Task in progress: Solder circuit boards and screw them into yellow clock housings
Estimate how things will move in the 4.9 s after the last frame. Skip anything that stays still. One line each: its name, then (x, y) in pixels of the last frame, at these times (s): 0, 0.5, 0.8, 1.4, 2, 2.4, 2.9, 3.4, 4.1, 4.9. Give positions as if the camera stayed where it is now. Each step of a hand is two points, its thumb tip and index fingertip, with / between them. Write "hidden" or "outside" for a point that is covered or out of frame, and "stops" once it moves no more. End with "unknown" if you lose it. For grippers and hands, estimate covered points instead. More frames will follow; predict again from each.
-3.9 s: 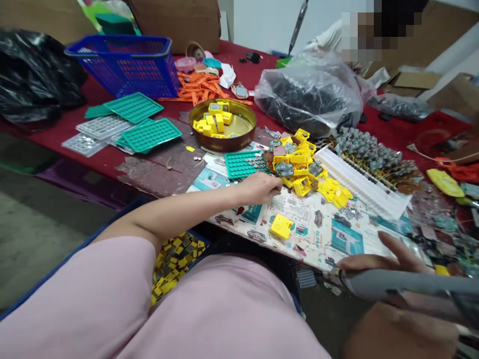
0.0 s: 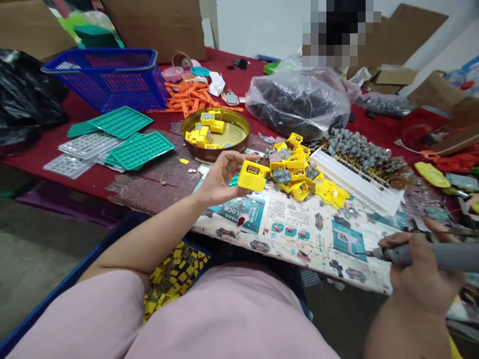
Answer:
yellow clock housing: (253, 177) (270, 209) (274, 212) (263, 205) (277, 229) (278, 229) (278, 229) (278, 228) (277, 230) (279, 232)
gray electric screwdriver: hidden (461, 274) (461, 273) (461, 275) (471, 281) (466, 282) (461, 278) (460, 278) (452, 278) outside
left hand: (252, 197)/(241, 163) (270, 228)/(258, 195) (274, 234)/(262, 198) (264, 220)/(262, 194) (275, 238)/(280, 219) (275, 239)/(279, 225) (269, 235)/(280, 232) (271, 237)/(279, 223) (277, 242)/(284, 216) (298, 241)/(283, 224)

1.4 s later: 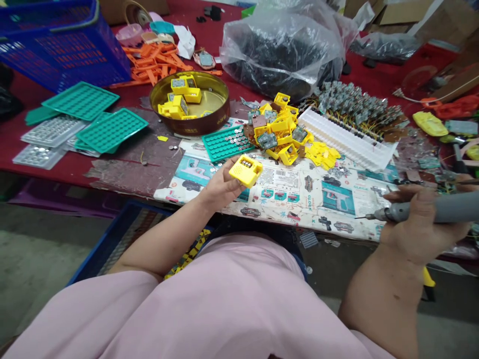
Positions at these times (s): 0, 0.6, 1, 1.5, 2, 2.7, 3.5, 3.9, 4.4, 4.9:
yellow clock housing: (245, 171) (267, 195) (266, 195) (268, 195) (267, 194) (267, 195) (267, 196) (263, 191) (263, 181) (268, 186)
gray electric screwdriver: (438, 209) (447, 213) (442, 215) (438, 212) (436, 210) (428, 212) outside outside stops
left hand: (244, 183)/(245, 161) (265, 204)/(268, 185) (263, 204)/(267, 191) (258, 202)/(269, 197) (259, 203)/(267, 190) (266, 207)/(271, 182) (281, 200)/(269, 188) (273, 190)/(267, 183) (271, 180)/(266, 172) (269, 184)/(270, 173)
right hand: (421, 193)/(460, 189) (436, 200)/(475, 192) (445, 204)/(473, 191) (432, 205)/(469, 192) (422, 199)/(455, 180) (440, 217)/(475, 203) (428, 209)/outside (351, 190)/(350, 173) (321, 163)/(318, 163) (326, 164)/(322, 161)

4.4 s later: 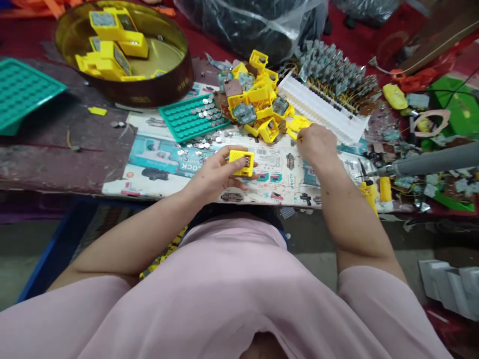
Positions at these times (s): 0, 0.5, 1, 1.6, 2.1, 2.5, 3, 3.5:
yellow clock housing: (241, 164) (247, 169) (250, 167) (257, 177) (264, 184) (268, 185) (258, 179) (274, 196)
gray electric screwdriver: (434, 162) (434, 162) (434, 162) (434, 162) (434, 162) (434, 162) (434, 162) (438, 112)
small yellow battery cover: hidden (306, 138) (293, 130) (267, 176) (268, 178) (273, 182) hidden hidden
left hand: (250, 161)/(244, 153) (248, 166)/(248, 154) (247, 161)/(251, 155) (253, 168)/(259, 163) (265, 177)/(268, 170) (267, 183)/(273, 170) (263, 188)/(264, 164) (399, 152)/(426, 65)
right hand: (300, 139)/(297, 139) (304, 140)/(301, 137) (289, 144)/(283, 125) (268, 185)/(268, 183) (269, 185)/(269, 177) (267, 186)/(259, 170) (447, 199)/(451, 158) (327, 166)/(346, 128)

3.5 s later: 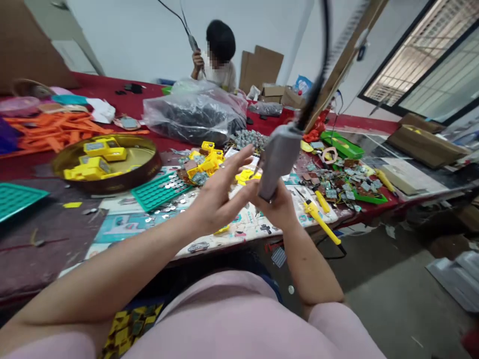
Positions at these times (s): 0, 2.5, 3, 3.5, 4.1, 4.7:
gray electric screwdriver: (278, 160) hidden hidden (222, 179) (252, 178) (284, 190)
left hand: (255, 182)/(254, 148) (227, 231)/(220, 205) (227, 233)/(220, 206) (227, 233)/(224, 211) (209, 211)/(211, 203) (109, 145)/(96, 139)

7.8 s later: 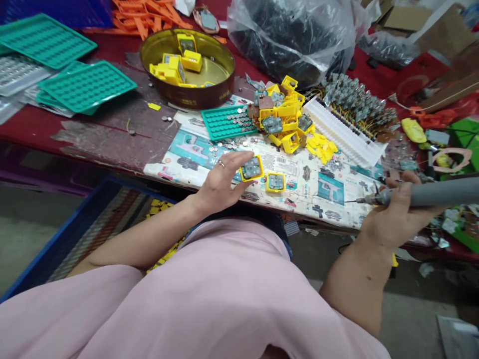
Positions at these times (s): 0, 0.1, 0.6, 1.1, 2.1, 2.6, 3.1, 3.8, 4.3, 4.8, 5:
yellow clock housing: (275, 182) (275, 182) (275, 182) (275, 182) (275, 182) (275, 182) (275, 182) (279, 182) (299, 169) (288, 168) (288, 169)
yellow clock housing: (251, 169) (252, 169) (249, 169) (245, 165) (253, 179) (253, 179) (254, 179) (250, 175) (295, 175) stops
left hand: (254, 182)/(254, 159) (254, 185)/(256, 167) (250, 187)/(255, 175) (239, 164)/(245, 154) (248, 171)/(255, 171) (245, 171)/(253, 172) (246, 172)/(250, 172) (240, 167)/(251, 169) (253, 158)/(273, 164) (258, 158)/(276, 158) (258, 159)/(275, 160)
right hand: (403, 189)/(436, 192) (401, 191)/(444, 194) (390, 190)/(431, 192) (394, 220)/(442, 217) (266, 185)/(260, 177) (265, 184)/(260, 175) (266, 185)/(258, 175) (272, 189)/(278, 170) (282, 190)/(290, 167) (298, 169)/(291, 158) (297, 173)/(292, 157)

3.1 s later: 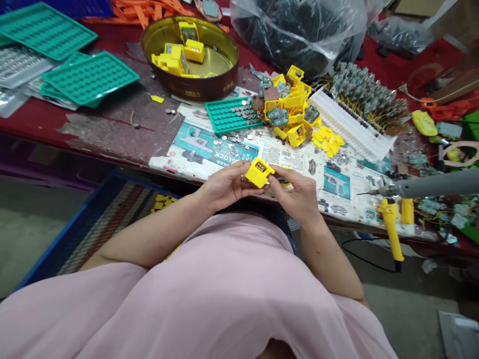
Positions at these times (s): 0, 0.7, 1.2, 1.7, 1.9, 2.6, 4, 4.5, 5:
yellow clock housing: (285, 183) (283, 175) (307, 161) (295, 161) (295, 162) (289, 178) (279, 154) (268, 173) (268, 178)
yellow clock housing: (259, 173) (254, 168) (300, 168) (300, 168) (300, 168) (300, 168) (292, 178) stops
gray electric screwdriver: (440, 185) (440, 185) (440, 185) (440, 185) (440, 185) (440, 185) (440, 185) outside (470, 230)
left hand: (251, 165)/(256, 165) (245, 160)/(256, 162) (258, 150)/(278, 157) (263, 150)/(282, 151) (264, 152)/(281, 152) (250, 149)/(265, 149) (272, 166)/(275, 143) (265, 184)/(266, 163) (261, 184)/(264, 165)
right hand: (271, 178)/(264, 168) (277, 182)/(283, 163) (288, 183)/(298, 159) (305, 162)/(297, 150) (304, 165)/(298, 150) (293, 188)/(296, 173) (292, 189)/(295, 175) outside (443, 261)/(411, 181)

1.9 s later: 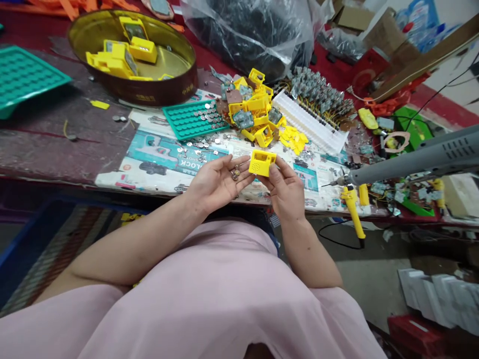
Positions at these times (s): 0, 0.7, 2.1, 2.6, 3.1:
yellow clock housing: (262, 164) (260, 180) (251, 155) (242, 175) (240, 181)
yellow clock housing: (271, 168) (271, 168) (265, 179) stops
gray electric screwdriver: (419, 160) (419, 160) (419, 160) (410, 159) (388, 216)
left hand: (232, 157)/(249, 155) (218, 155)/(234, 153) (242, 169)/(242, 146) (238, 188)/(237, 166) (234, 189)/(236, 169)
right hand: (270, 166)/(266, 151) (264, 189)/(265, 175) (265, 189)/(266, 176) (434, 179)/(417, 154) (385, 238)/(356, 173)

